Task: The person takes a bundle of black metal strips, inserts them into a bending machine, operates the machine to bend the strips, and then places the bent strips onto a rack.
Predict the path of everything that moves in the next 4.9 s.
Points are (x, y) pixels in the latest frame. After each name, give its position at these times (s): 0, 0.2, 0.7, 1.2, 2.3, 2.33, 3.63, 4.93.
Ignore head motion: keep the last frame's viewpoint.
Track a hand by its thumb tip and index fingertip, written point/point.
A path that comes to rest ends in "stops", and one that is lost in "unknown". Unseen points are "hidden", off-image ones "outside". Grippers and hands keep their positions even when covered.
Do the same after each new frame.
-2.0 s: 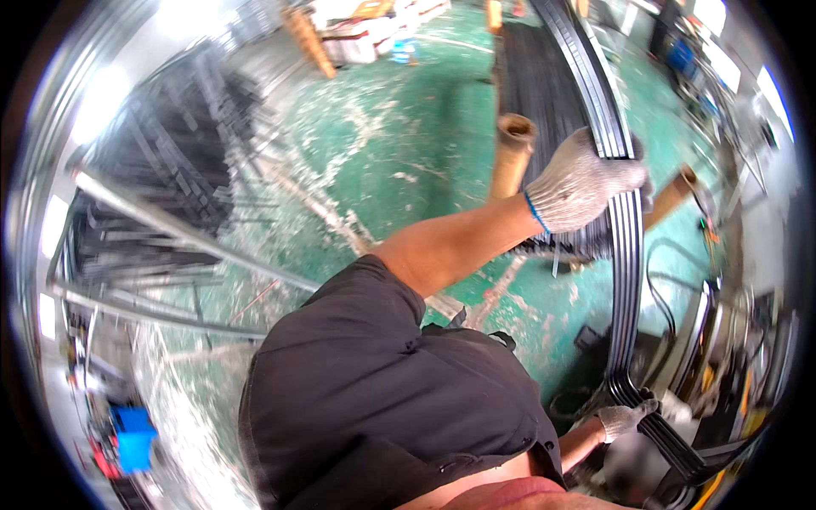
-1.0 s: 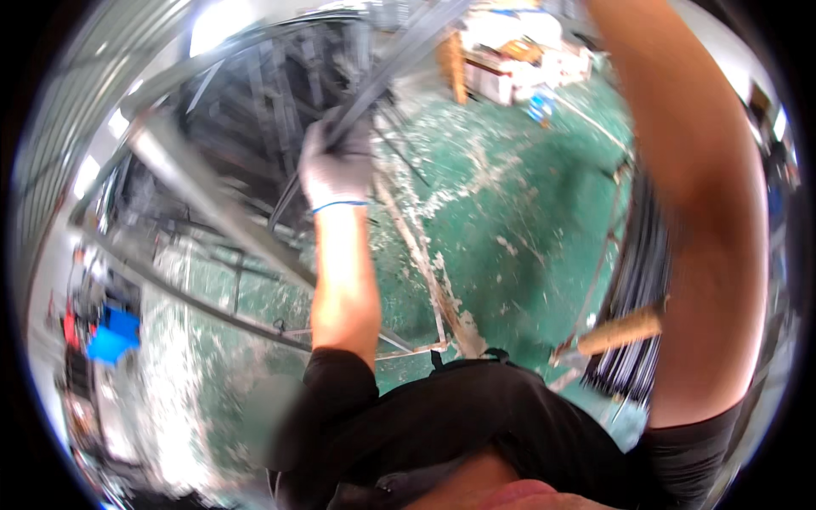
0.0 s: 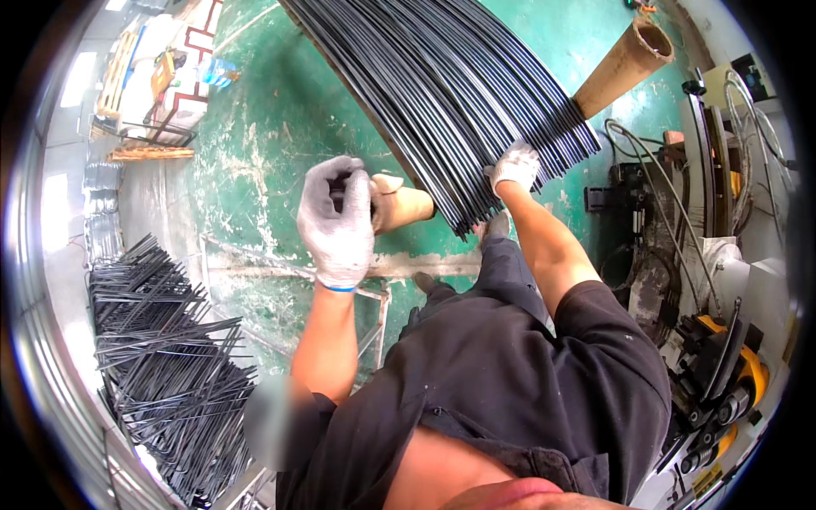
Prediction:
bundle of black metal strips: hidden hidden (472, 85) (465, 82) (508, 259) (515, 274) (711, 356) (725, 348)
left hand: (359, 177)/(355, 167) (354, 168)/(352, 159) (354, 161)/(351, 156) (386, 201)/(387, 194) (500, 184)/(505, 196) (506, 190)/(509, 200) (751, 185)/(748, 196) (754, 256)/(751, 266)
right hand: (493, 169)/(521, 148) (504, 163)/(523, 154) (511, 157)/(522, 152) (511, 150)/(523, 147) (540, 418)/(546, 424) (544, 416)/(548, 421) (672, 440)/(673, 431) (697, 405)/(693, 396)

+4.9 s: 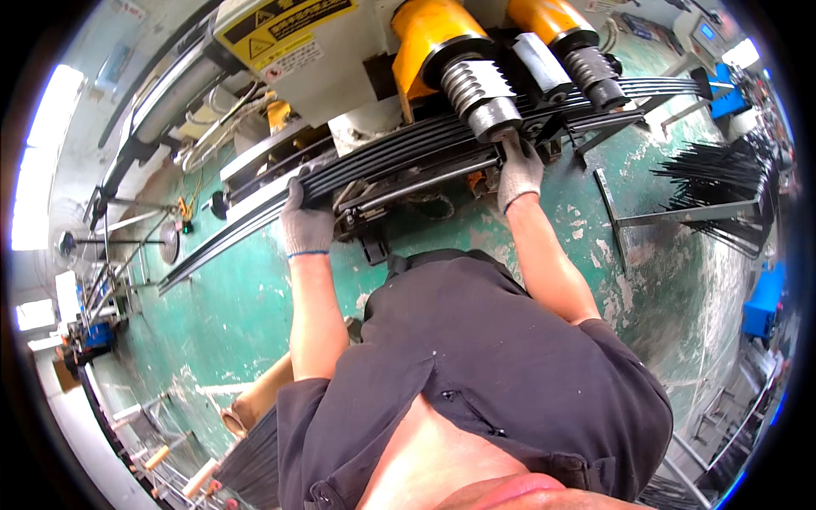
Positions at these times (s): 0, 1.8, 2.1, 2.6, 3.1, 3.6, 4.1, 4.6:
bundle of black metal strips: (414, 143) (250, 220) (292, 192) (257, 217) (254, 220) (325, 176) (434, 146) (434, 146)
left hand: (287, 185)/(302, 170) (159, 286)/(168, 268) (163, 277)/(168, 264) (175, 279)/(170, 271) (180, 279)/(177, 269) (164, 291)/(170, 276) (294, 243)/(303, 236) (375, 227)/(370, 216)
right hand: (511, 130)/(504, 133) (514, 262)/(512, 259) (518, 260)/(519, 258) (517, 239)/(514, 244) (515, 243)/(512, 249) (499, 241)/(499, 241) (532, 215)/(532, 220) (534, 209)/(534, 216)

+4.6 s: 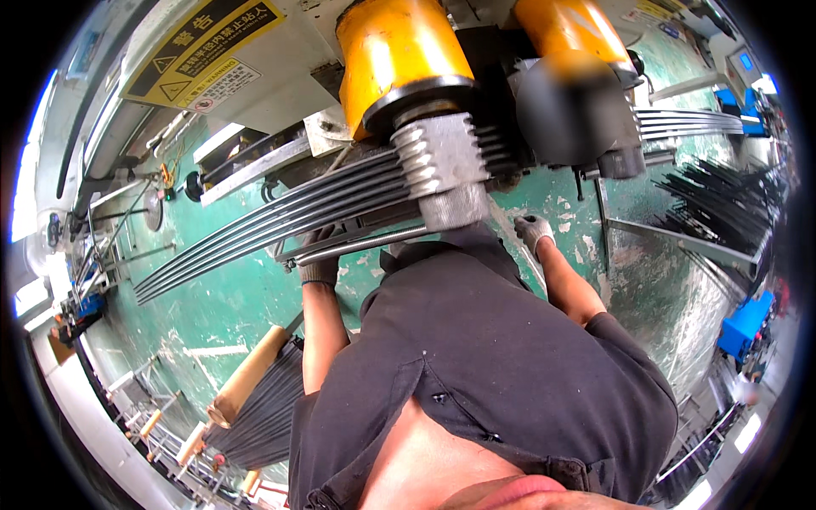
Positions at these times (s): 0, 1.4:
bundle of black metal strips: (395, 176) (495, 156)
left hand: (341, 235)/(337, 223) (149, 266)/(145, 239)
right hand: (516, 218)/(515, 224) (482, 154)/(471, 134)

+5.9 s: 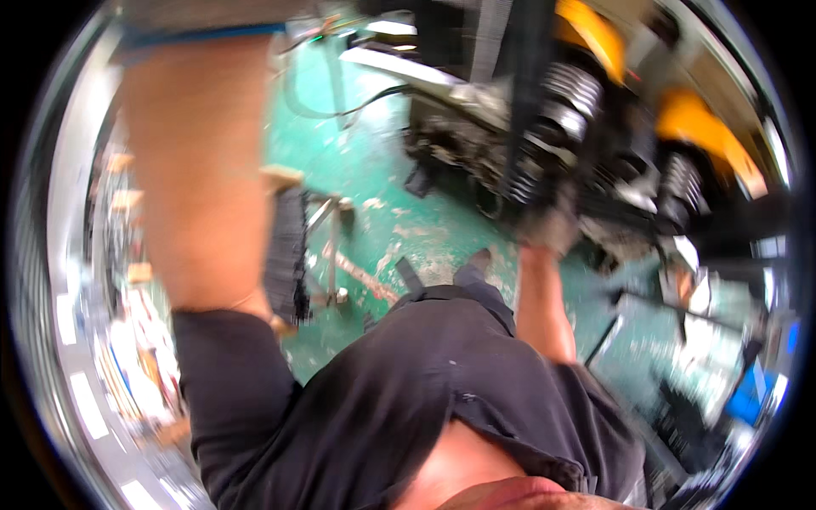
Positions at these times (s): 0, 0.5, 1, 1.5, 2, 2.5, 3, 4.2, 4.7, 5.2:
bundle of black metal strips: (548, 204) (338, 336) (200, 388) (168, 502) hidden hidden hidden hidden hidden hidden
bundle of black metal strips: hidden hidden hidden hidden hidden hidden hidden (236, 242) (234, 247) (294, 282)
right hand: (563, 185)/(576, 173) (425, 216)/(431, 207) (170, 319)/(177, 305) (144, 493)/(135, 486) (245, 434)/(239, 435) (291, 260)/(290, 236) (293, 256)/(291, 239) (276, 254)/(281, 252) (308, 268)/(329, 261) (410, 323)/(410, 319)

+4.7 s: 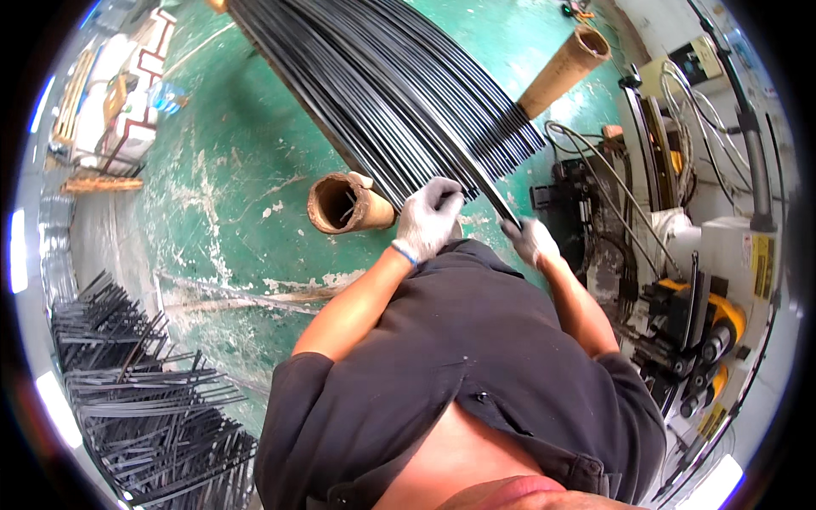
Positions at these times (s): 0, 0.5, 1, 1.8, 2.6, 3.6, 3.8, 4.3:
bundle of black metal strips: (414, 102) (487, 230) (586, 279) (685, 292) (695, 308) stops
left hand: (452, 196)/(451, 190) (461, 170)/(470, 176) (595, 154)/(596, 156) (698, 161)/(699, 162) (703, 188)/(704, 199) (712, 206)/(710, 215) (716, 205)/(713, 215) (707, 217)/(704, 224)
right hand: (505, 227)/(517, 235) (558, 356)/(565, 355) (596, 398)/(605, 394) (664, 386)/(661, 381) (679, 372)/(673, 373) (674, 377)/(665, 381) stops

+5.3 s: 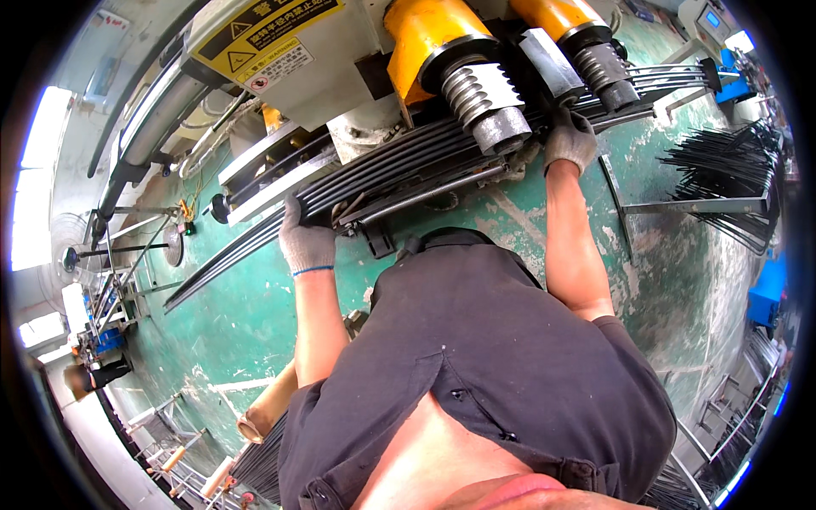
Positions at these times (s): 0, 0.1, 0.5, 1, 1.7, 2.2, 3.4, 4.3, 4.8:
bundle of black metal strips: (427, 148) (426, 146) (437, 141) (368, 172) (252, 248) (321, 195) (513, 101) stops
left hand: (285, 198)/(300, 185) (295, 191)/(307, 180) (288, 201)/(303, 185) (262, 209)/(275, 196) (193, 294)/(199, 272) (175, 294)/(182, 278) (408, 223)/(409, 210) (336, 253)/(343, 242) (245, 237)/(260, 208)
right hand: (559, 103)/(562, 113) (563, 99)/(562, 113) (573, 110)/(557, 124) (567, 154)/(556, 161) (552, 198)/(551, 207) (569, 227)/(573, 238) (580, 202)/(582, 205) (549, 206)/(550, 208) (521, 150)/(515, 136)

